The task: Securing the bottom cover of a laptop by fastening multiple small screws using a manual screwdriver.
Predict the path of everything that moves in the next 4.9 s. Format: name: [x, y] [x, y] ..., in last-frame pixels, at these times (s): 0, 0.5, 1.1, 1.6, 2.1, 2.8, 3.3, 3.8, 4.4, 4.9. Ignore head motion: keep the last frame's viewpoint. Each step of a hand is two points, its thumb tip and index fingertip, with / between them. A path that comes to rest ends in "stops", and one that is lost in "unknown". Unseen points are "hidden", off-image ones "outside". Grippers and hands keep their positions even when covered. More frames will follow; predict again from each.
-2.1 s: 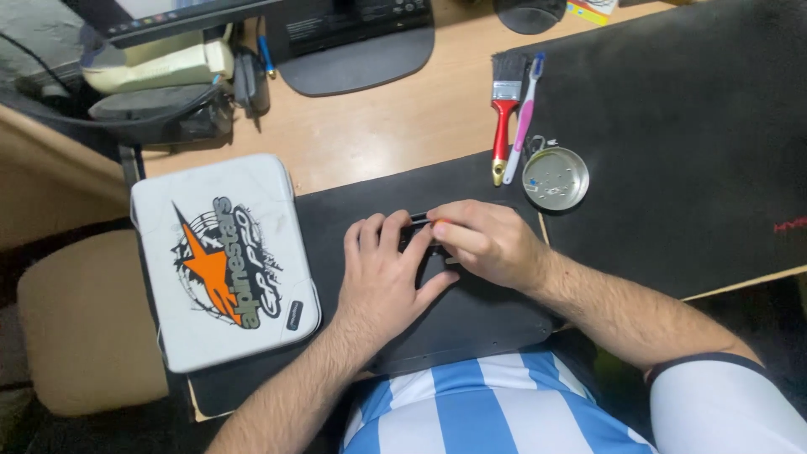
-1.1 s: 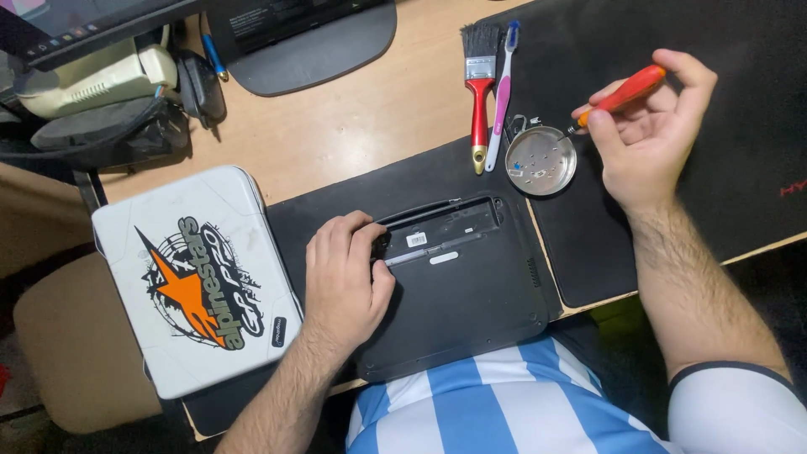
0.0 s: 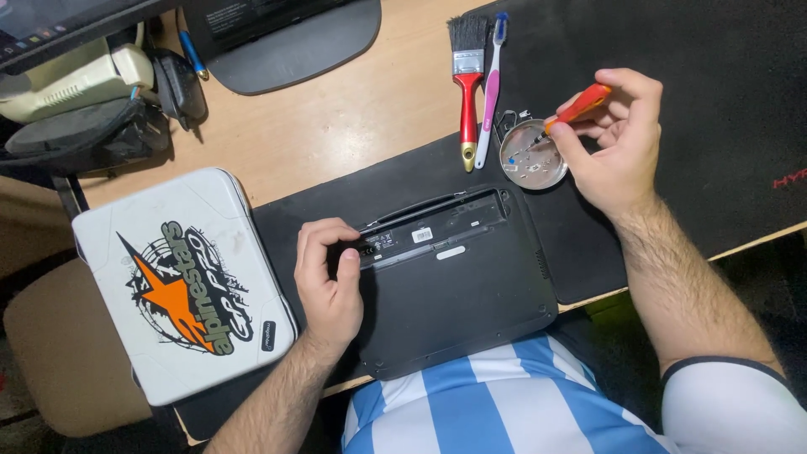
red and orange screwdriver: [575, 110] [580, 106] [479, 160] [351, 203] [355, 202] [353, 207] [342, 257] [340, 258] [338, 259] hidden
small screw: hidden [529, 147] [434, 214] hidden hidden hidden hidden hidden hidden hidden
left hand: [348, 246]/[356, 239] [313, 253]/[338, 230] [301, 238]/[309, 253] [377, 301]/[366, 284] [389, 295]/[360, 263] [400, 300]/[358, 262] [398, 303]/[359, 280] [399, 304]/[358, 283] [398, 305]/[357, 290] [385, 302]/[347, 269]
right hand: [553, 125]/[599, 77] [560, 117]/[607, 74] [463, 178]/[494, 118] [354, 226]/[339, 172] [358, 224]/[344, 172] [353, 227]/[343, 179] [352, 268]/[329, 272] [349, 262]/[325, 263] [344, 261]/[316, 258] [342, 260]/[312, 264]

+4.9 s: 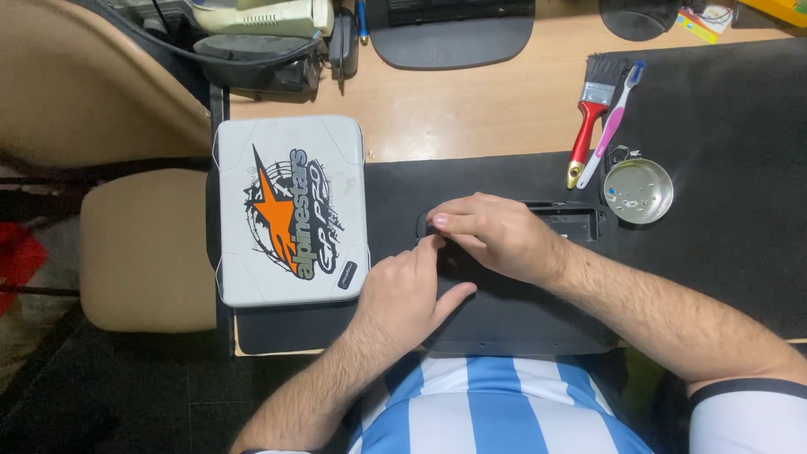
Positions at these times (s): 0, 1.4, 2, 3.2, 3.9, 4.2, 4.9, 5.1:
red and orange screwdriver: hidden hidden [451, 224] hidden [654, 117] [677, 122] [706, 143] [705, 145]
left hand: [466, 281]/[436, 243] [460, 281]/[440, 270] [462, 279]/[441, 272] [459, 278]/[438, 271] [473, 267]/[444, 268] [504, 261]/[476, 249] [527, 262]/[523, 230] [528, 262]/[527, 230]
right hand: [444, 230]/[431, 219] [446, 233]/[443, 223] [452, 228]/[449, 213] [442, 230]/[440, 214] [630, 130]/[683, 73] [659, 126]/[706, 83] [679, 161]/[726, 111] [680, 163]/[723, 116]

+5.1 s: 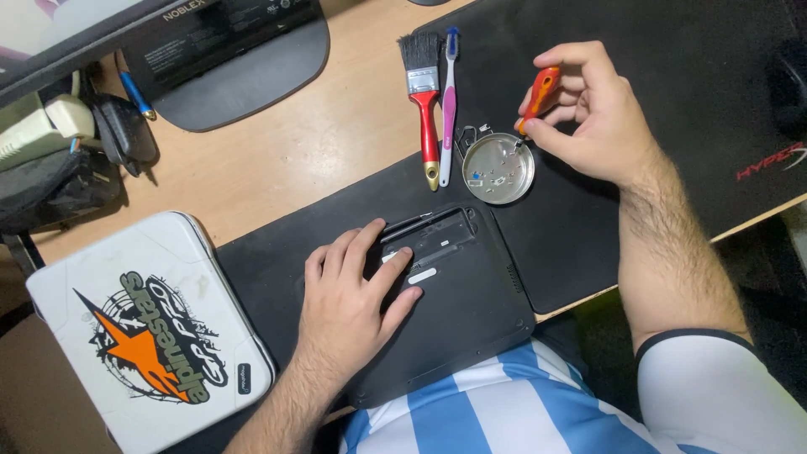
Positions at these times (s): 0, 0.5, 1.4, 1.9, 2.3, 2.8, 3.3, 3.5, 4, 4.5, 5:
red and orange screwdriver: [537, 100] [528, 109] [526, 125] [528, 124] [525, 128] [521, 130] [517, 138] [466, 167] [403, 205] [402, 215] [410, 229]
small screw: hidden hidden hidden hidden hidden hidden [491, 191] [453, 234] [383, 261] [383, 266] hidden
left hand: [417, 286]/[402, 254] [416, 287]/[393, 258] [415, 289]/[392, 261] [415, 289]/[392, 261] [415, 288]/[393, 260] [416, 288]/[393, 258] [417, 289]/[383, 249] [417, 289]/[384, 247] [394, 271]/[379, 255] [390, 268]/[380, 265] [391, 268]/[383, 265]
right hand: [524, 125]/[540, 66] [516, 134]/[528, 76] [515, 152]/[521, 98] [515, 153]/[522, 98] [515, 155]/[519, 102] [510, 159]/[514, 105] [504, 163]/[520, 108] [455, 194]/[459, 136] [398, 229]/[397, 176] [397, 239]/[399, 187] [403, 253]/[411, 201]

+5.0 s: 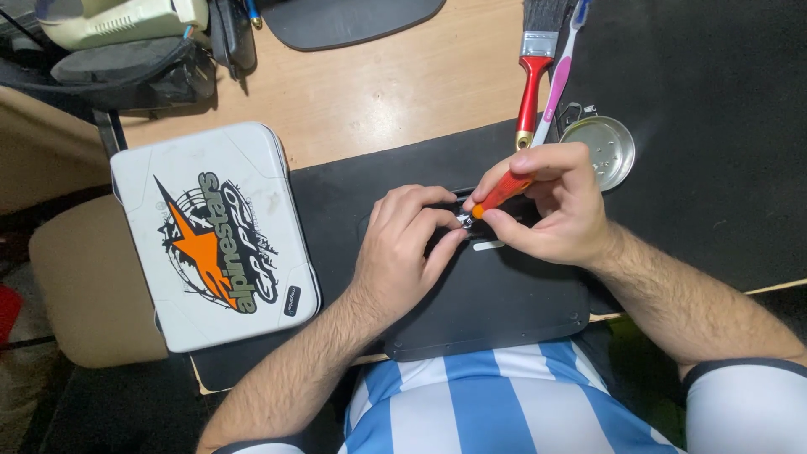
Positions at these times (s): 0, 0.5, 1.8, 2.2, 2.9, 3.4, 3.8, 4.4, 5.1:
red and orange screwdriver: [502, 192] [503, 196] [519, 198] [567, 157] [532, 194] [526, 197] [516, 204] stops
small screw: hidden hidden [467, 218] [502, 182] [492, 212] hidden hidden hidden hidden
left hand: [461, 231]/[454, 226] [459, 232]/[453, 226] [448, 223]/[436, 199] [396, 205]/[394, 201] [496, 282]/[483, 227] [502, 290]/[491, 224] [505, 289]/[489, 223] [505, 288]/[487, 224] [502, 283]/[485, 226]
right hand: [484, 216]/[514, 161] [483, 218]/[517, 169] [496, 216]/[542, 176] [538, 170]/[611, 140] [513, 205]/[545, 172] [506, 208]/[536, 179] [503, 208]/[522, 188] [502, 210]/[503, 194] [505, 210]/[518, 199]

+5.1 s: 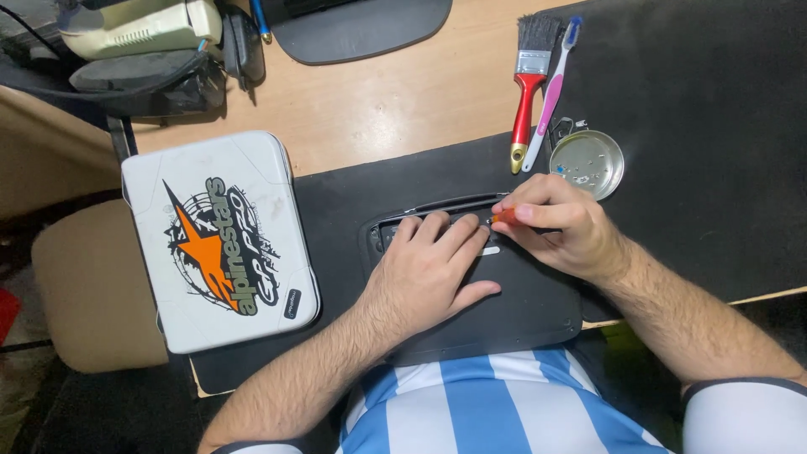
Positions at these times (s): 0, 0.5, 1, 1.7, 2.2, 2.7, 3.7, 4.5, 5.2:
right hand: [500, 219]/[512, 208] [491, 219]/[504, 207] [490, 224]/[491, 211] [492, 224]/[495, 216] [494, 220]/[513, 205] [488, 226]/[504, 213] stops

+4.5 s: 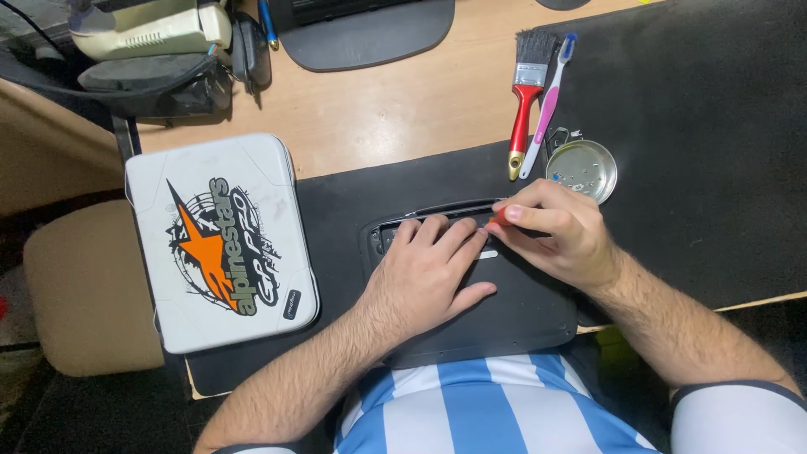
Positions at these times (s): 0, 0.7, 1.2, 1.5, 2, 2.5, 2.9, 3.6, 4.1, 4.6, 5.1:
right hand: [495, 224]/[504, 209] [510, 227]/[506, 213] [501, 238]/[490, 225] [500, 238]/[493, 224] [508, 242]/[490, 231] [510, 233]/[494, 221] [513, 230]/[498, 217] [510, 235]/[507, 217] [498, 238]/[486, 223] [505, 240]/[479, 229] [507, 239]/[499, 217]

